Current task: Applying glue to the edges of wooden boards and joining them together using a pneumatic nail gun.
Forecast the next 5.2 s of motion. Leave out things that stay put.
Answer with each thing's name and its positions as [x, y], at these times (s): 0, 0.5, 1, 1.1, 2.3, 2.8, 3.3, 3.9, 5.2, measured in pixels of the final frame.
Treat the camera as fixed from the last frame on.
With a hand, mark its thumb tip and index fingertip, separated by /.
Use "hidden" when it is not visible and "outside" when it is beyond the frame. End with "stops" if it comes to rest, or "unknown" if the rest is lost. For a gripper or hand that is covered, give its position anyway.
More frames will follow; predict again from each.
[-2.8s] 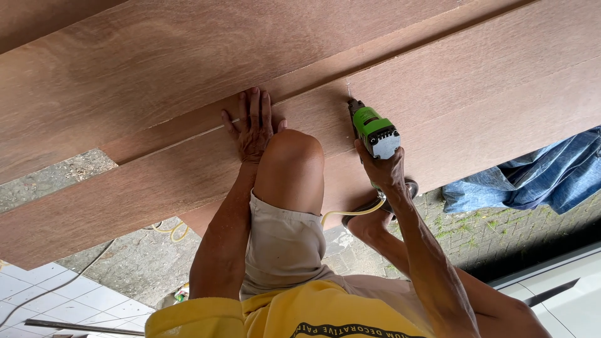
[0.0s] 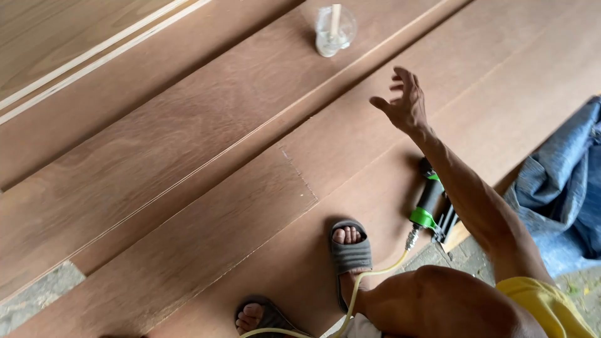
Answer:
clear plastic glue cup with stick: [333, 30] [303, 23] [237, 41] [223, 45] [207, 20] stops
yellow tape measure: hidden hidden hidden hidden [64, 45] [263, 181] [411, 164] [494, 169] [449, 133]
right hand: [372, 100]/[399, 69] [285, 41]/[303, 14] [240, 48]/[246, 44] [231, 47]/[241, 42] [281, 54]/[285, 49] [266, 197]/[262, 179] [397, 173]/[386, 148] [485, 163]/[483, 162] [447, 109]/[448, 115]

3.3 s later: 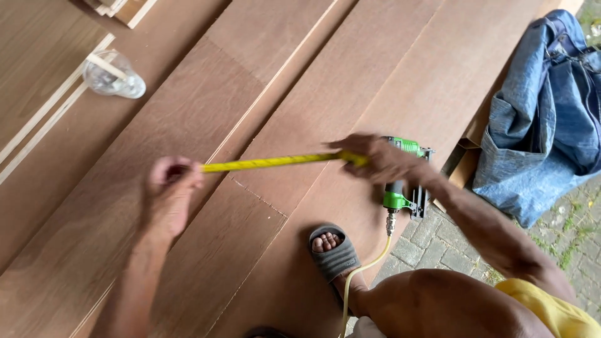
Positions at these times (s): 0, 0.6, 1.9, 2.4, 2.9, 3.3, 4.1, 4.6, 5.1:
yellow tape measure: [354, 157] [450, 125] [397, 103] [392, 85] [388, 71] hidden hidden hidden [376, 56]
long narrow plywood board: [263, 195] [263, 195] [263, 195] [248, 179] [240, 166] [251, 160] [246, 157] [241, 145] [236, 144]
left hand: [202, 169]/[189, 160] [248, 273]/[238, 216] [228, 300]/[210, 275] [216, 288]/[209, 257] [209, 282]/[201, 243] [213, 275]/[206, 241] [208, 276]/[201, 239] [189, 268]/[194, 239] [162, 274]/[179, 240]
right hand: [342, 170]/[325, 149] [439, 122]/[439, 121] [387, 81]/[390, 86] [362, 74]/[386, 74] [364, 53]/[362, 53] [367, 54]/[410, 39] [355, 51]/[381, 45] [272, 62]/[270, 56] [347, 39]/[362, 46]

